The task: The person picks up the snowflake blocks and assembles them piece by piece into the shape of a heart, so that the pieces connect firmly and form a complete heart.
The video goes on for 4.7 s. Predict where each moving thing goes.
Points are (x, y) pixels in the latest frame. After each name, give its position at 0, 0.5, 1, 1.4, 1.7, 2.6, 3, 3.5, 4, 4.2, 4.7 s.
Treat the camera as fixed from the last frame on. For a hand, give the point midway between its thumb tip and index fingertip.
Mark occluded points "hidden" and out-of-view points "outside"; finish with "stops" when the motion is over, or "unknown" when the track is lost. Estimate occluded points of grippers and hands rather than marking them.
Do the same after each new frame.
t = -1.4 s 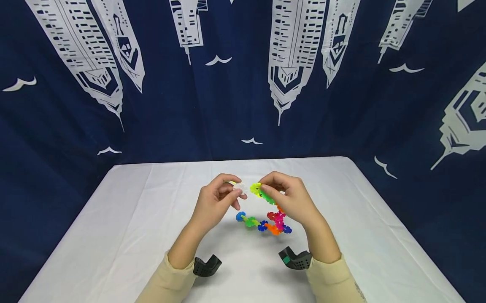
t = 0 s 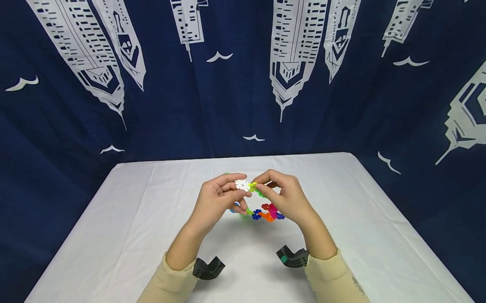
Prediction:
white snowflake block: (242, 185) (243, 184) (245, 185) (245, 184) (246, 184) (259, 181) (258, 181) (255, 183) stops
green snowflake block: (227, 174) (227, 174) (227, 174) (227, 174) (227, 174) (227, 174) (227, 174) (224, 176) (220, 179) (218, 179) (228, 175)
left hand: (251, 185) (251, 182) (253, 183) (253, 182) (254, 183) (237, 175) (228, 174) (232, 174) (229, 180) (225, 179) (234, 174)

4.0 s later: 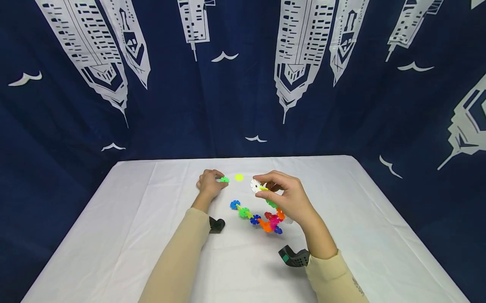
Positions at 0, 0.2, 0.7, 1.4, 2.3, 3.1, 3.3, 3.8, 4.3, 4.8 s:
green snowflake block: (224, 179) (222, 180) (235, 176) (249, 181) (249, 186) (248, 183) (252, 180) (252, 182) (256, 182) (260, 180)
left hand: (230, 180) (227, 179) (237, 174) (251, 181) (252, 188) (252, 185) (250, 183) (250, 187) (252, 186) (245, 179)

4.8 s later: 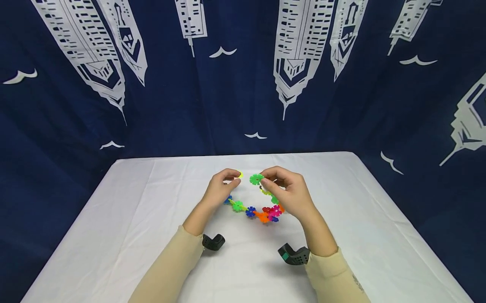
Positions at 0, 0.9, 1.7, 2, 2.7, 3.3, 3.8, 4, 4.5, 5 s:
green snowflake block: (257, 179) (256, 180) (255, 181) (255, 182) (255, 181) (253, 185) stops
yellow snowflake block: (241, 175) (241, 175) (243, 180) (240, 176) (241, 174) (243, 184) (243, 185) (244, 185) stops
left hand: (244, 177) (243, 174) (247, 180) (243, 176) (243, 174) (245, 178) (245, 178) (248, 179) (252, 182) (251, 186)
right hand: (266, 180) (266, 182) (265, 183) (265, 183) (265, 182) (262, 186) (260, 188) stops

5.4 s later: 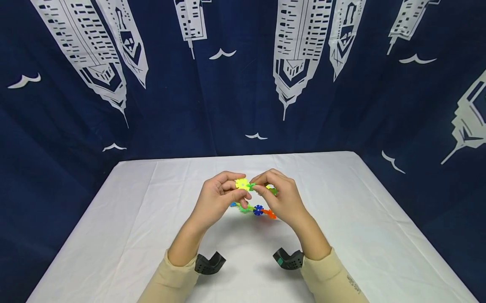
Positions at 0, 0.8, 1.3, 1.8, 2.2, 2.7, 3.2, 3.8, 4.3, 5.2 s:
multicolored snowflake block chain: (271, 212) (274, 213) (277, 217) (284, 213) stops
green snowflake block: (251, 187) (256, 188) (261, 191) (271, 186) (270, 185) (269, 187) stops
yellow snowflake block: (242, 184) (246, 186) (251, 188) (262, 184) (261, 183) (259, 184) (259, 184) (259, 184) (259, 184) (257, 187)
yellow snowflake block: hidden hidden hidden hidden hidden hidden hidden (254, 176) (243, 176) (246, 184)
left hand: (252, 185) (251, 183) (251, 185) (254, 182) (267, 180) (270, 188) (267, 187) (262, 177) (251, 174) (253, 183)

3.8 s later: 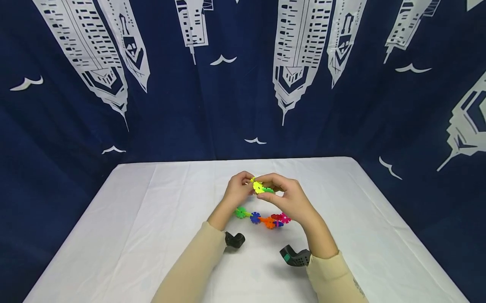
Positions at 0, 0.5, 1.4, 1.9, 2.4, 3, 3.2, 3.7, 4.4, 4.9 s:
multicolored snowflake block chain: (280, 218) (280, 218) (280, 217) (279, 218) (280, 219) (280, 219) (280, 217) (259, 188) (255, 183) (255, 182)
white snowflake block: hidden hidden hidden hidden hidden hidden hidden (230, 176) (231, 195) (232, 198)
green snowflake block: (268, 190) (268, 192) (266, 192) (267, 195) (264, 193) (264, 191) (260, 187) (223, 178) (228, 200) (229, 203)
yellow snowflake block: (258, 188) (258, 188) (256, 191) (256, 194) (254, 194) (253, 191) (250, 188) (217, 180) (226, 206) (228, 210)
yellow snowflake block: (253, 180) (242, 180) (245, 188) (247, 189) (246, 189) (245, 186) (241, 186) (212, 183) (224, 211) (227, 215)
left hand: (261, 181) (251, 178) (252, 187) (254, 190) (254, 190) (253, 188) (248, 183) (216, 179) (227, 207) (232, 214)
right hand: (262, 189) (261, 189) (258, 193) (257, 196) (257, 196) (256, 193) (260, 184) (273, 178) (269, 201) (289, 204)

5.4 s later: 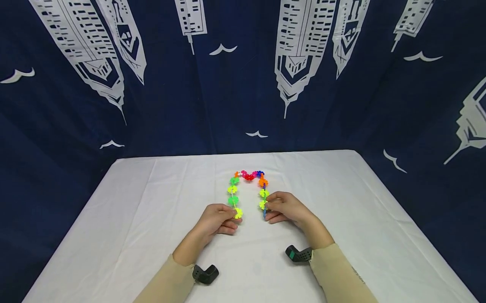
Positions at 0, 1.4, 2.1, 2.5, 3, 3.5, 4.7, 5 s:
multicolored snowflake block chain: (249, 177) (248, 175) (250, 177) (251, 181) (251, 179) (251, 185) (251, 192) (251, 192)
white snowflake block: (232, 195) (236, 197) (237, 200) (239, 206) (239, 203) (240, 211) (239, 226) (239, 234)
green snowflake block: (233, 201) (237, 203) (238, 206) (240, 212) (240, 209) (241, 218) (241, 235) (241, 242)
yellow snowflake block: (235, 208) (240, 210) (240, 213) (242, 220) (243, 216) (244, 225) (243, 243) (241, 251)
yellow snowflake block: (238, 214) (243, 216) (242, 219) (245, 226) (246, 221) (247, 232) (245, 252) (243, 261)
left hand: (242, 213) (246, 216) (246, 219) (248, 228) (250, 224) (250, 234) (258, 194) (258, 192)
right hand: (271, 203) (260, 206) (267, 206) (265, 211) (263, 212) (264, 216) (264, 188) (261, 184)

